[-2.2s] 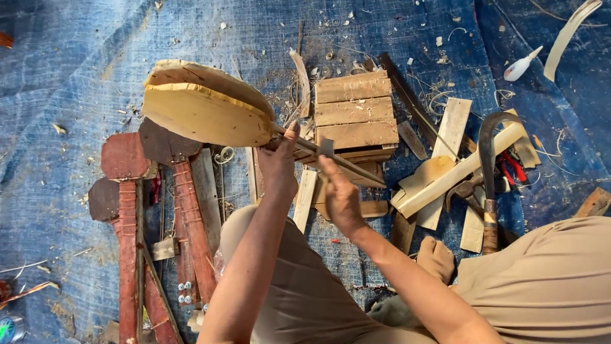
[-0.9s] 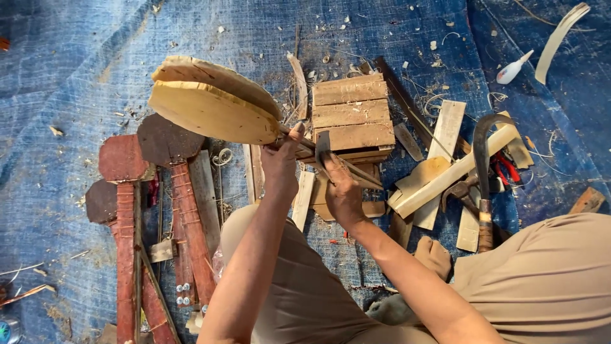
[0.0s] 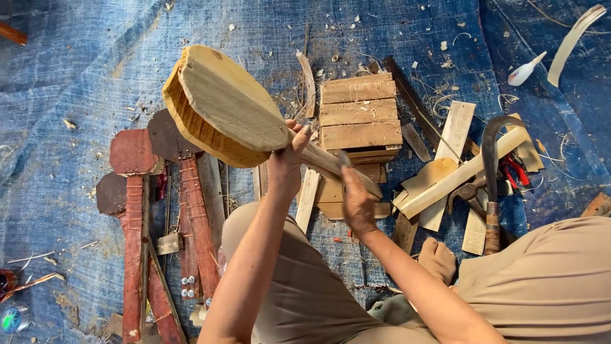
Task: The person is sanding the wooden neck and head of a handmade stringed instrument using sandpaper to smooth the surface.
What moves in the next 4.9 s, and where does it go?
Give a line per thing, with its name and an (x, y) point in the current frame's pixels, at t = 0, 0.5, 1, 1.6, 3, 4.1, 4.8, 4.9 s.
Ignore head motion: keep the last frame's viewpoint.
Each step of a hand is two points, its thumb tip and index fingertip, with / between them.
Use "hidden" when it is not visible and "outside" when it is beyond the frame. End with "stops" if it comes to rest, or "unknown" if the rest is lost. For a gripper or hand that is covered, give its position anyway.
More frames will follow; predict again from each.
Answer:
unpainted wooden stringed instrument with yellow body: (272, 134) (273, 130) (280, 135) (284, 133) (249, 125) (288, 96) (333, 86) (337, 80)
small piece of sandpaper: (343, 160) (318, 143) hidden hidden (370, 170) (356, 174) (414, 74) (366, 120)
left hand: (313, 128)/(297, 121) (315, 131)/(292, 111) (319, 133)/(307, 124) (320, 132)/(306, 117) (261, 123)/(258, 120) (264, 96)/(295, 84) (316, 98)/(346, 102) (320, 97)/(350, 103)
right hand: (352, 189)/(341, 164) (332, 177)/(317, 150) (370, 195)/(364, 173) (374, 203)/(376, 181) (381, 185)/(378, 162) (340, 196)/(349, 146) (409, 113)/(412, 95) (387, 142)/(374, 138)

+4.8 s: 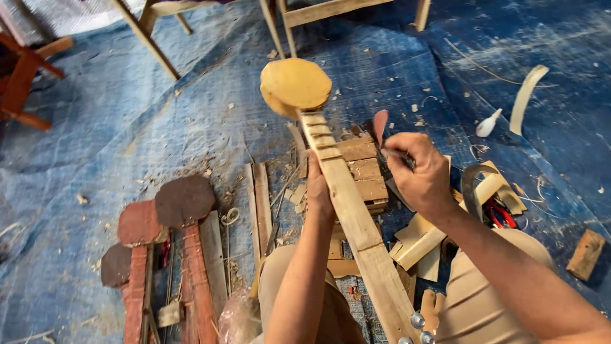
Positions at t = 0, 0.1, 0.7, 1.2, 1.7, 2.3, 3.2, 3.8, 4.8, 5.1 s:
unpainted wooden stringed instrument with yellow body: (320, 139) (322, 134) (325, 126) (315, 126) (300, 123) (266, 133) (304, 128) (282, 120) (274, 128) (290, 125)
small piece of sandpaper: (381, 127) (347, 165) (334, 165) (326, 193) (340, 161) (326, 194) (321, 204) (321, 227) (320, 201) (313, 204)
left hand: (306, 149)/(332, 151) (309, 148)/(336, 151) (310, 149)/(339, 160) (298, 154)/(330, 149) (288, 148)/(317, 138) (259, 151)/(287, 144) (286, 141)/(309, 144) (269, 140)/(296, 140) (260, 144)/(286, 142) (275, 144)/(302, 143)
right hand: (381, 157)/(381, 143) (366, 182)/(354, 179) (347, 191)/(332, 188) (345, 204)/(330, 201) (348, 185)/(334, 182) (333, 216)/(323, 211) (336, 228)/(324, 228) (337, 241)/(317, 243) (344, 221)/(335, 228) (334, 216)/(327, 221)

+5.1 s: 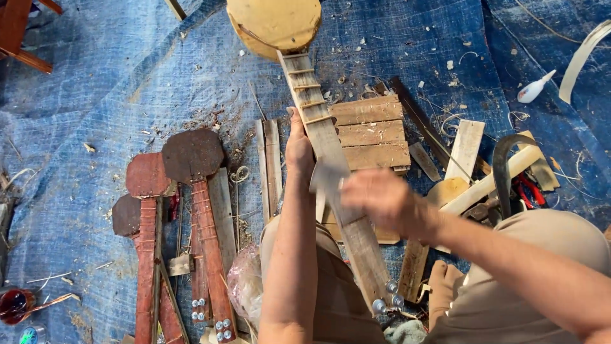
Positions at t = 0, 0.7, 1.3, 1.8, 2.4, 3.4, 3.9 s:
unpainted wooden stringed instrument with yellow body: (305, 88) (276, 85) (301, 127) (314, 139) (321, 143) stops
small piece of sandpaper: (327, 180) (379, 130) (369, 123) (385, 132) (395, 115) (383, 120) (381, 114)
left hand: (287, 109)/(317, 110) (273, 121)/(298, 100) (290, 135)/(320, 113) (327, 127)/(333, 117) (344, 128)/(340, 121) (348, 132)/(343, 125) (346, 132)/(342, 127)
right hand: (350, 195)/(341, 199) (399, 132)/(388, 125) (372, 151)/(360, 138) (382, 153)/(372, 142) (400, 144)/(381, 130) (386, 143)/(369, 131) (378, 142)/(367, 131)

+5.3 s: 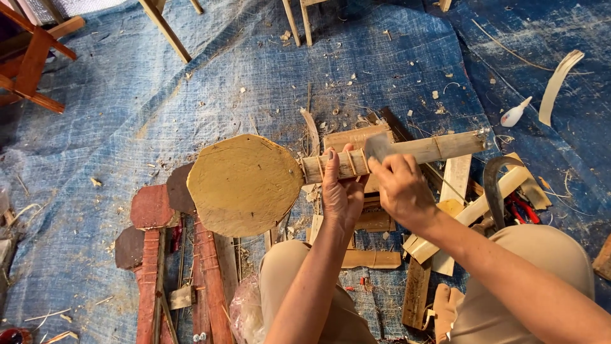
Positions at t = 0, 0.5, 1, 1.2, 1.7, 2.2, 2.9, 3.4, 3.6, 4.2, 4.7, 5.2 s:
unpainted wooden stringed instrument with yellow body: (312, 169) (309, 167) (308, 168) (311, 171) (311, 170) (309, 170) (303, 169) (297, 170) (294, 169) (290, 171) (302, 169) (314, 170)
small piece of sandpaper: (378, 146) (374, 152) (381, 142) (382, 144) (374, 153) (381, 144) (376, 144) (402, 130) (390, 140) (376, 144) (375, 145) (368, 143)
left hand: (330, 153)/(331, 147) (324, 151)/(327, 146) (324, 151)/(329, 144) (325, 153)/(329, 147) (324, 154)/(327, 149) (323, 155)/(326, 149) (314, 154)/(319, 148) (304, 155)/(313, 149) (300, 154)/(309, 150) (292, 155)/(305, 150) (309, 154)/(318, 148) (327, 155)/(332, 148)
right hand: (387, 170)/(368, 160) (386, 178)/(367, 170) (392, 167)/(375, 156) (398, 169)/(378, 151) (383, 174)/(366, 161) (386, 164)/(369, 154) (387, 167)/(365, 155) (403, 155)/(389, 143) (392, 162)/(376, 147) (388, 168)/(372, 153) (382, 170)/(364, 151) (380, 164)/(361, 152)

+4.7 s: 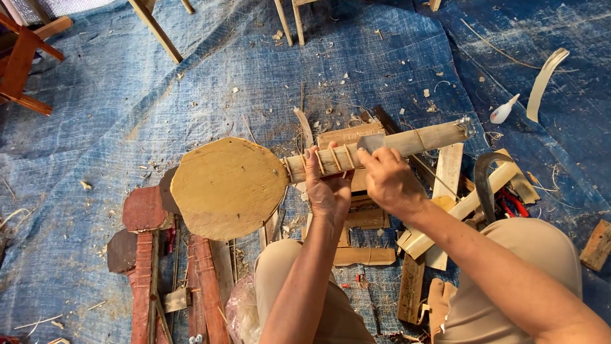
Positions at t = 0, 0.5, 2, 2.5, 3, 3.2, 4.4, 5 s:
unpainted wooden stringed instrument with yellow body: (298, 168) (310, 169) (311, 170) (321, 173) (320, 173) (320, 172) (324, 170) (327, 174)
small piece of sandpaper: (370, 144) (363, 142) (375, 146) (359, 142) (356, 145) (361, 149) (352, 148) (354, 144)
left hand: (305, 153)/(313, 148) (322, 153)/(327, 147) (320, 154)/(328, 147) (329, 158)/(342, 150) (326, 161)/(345, 150) (326, 163)/(345, 152) (333, 164)/(366, 157) (332, 165)/(373, 152)
right hand: (377, 168)/(359, 150) (375, 163)/(356, 151) (377, 171)/(363, 163) (356, 168)/(347, 154) (358, 165)/(349, 157) (361, 171)/(352, 165) (358, 172)/(347, 165) (362, 164)/(350, 161)

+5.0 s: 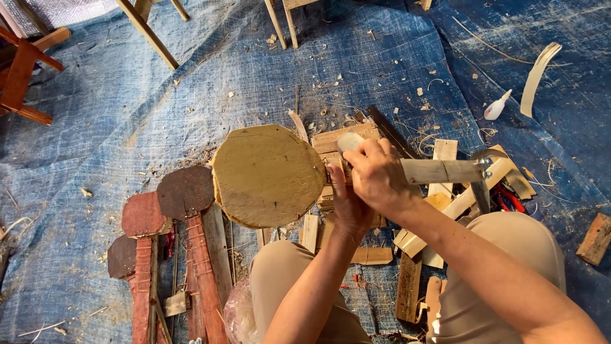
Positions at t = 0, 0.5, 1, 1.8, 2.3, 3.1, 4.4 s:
unpainted wooden stringed instrument with yellow body: (323, 173) (323, 174) (318, 167) (315, 168) (315, 168) (316, 167) (300, 166)
small piece of sandpaper: (349, 142) (351, 143) (372, 142) (359, 157) (356, 163) (364, 137) (367, 137)
left hand: (327, 164)/(368, 150) (330, 164)/(369, 152) (305, 162)/(333, 147) (309, 162)/(344, 148) (304, 163)/(334, 150) (305, 162)/(332, 151) (282, 160)/(312, 146)
right hand: (357, 162)/(346, 159) (356, 164)/(343, 161) (380, 162)/(365, 157) (363, 180)/(351, 175) (362, 187)/(349, 181) (367, 159)/(358, 155) (375, 160)/(358, 152)

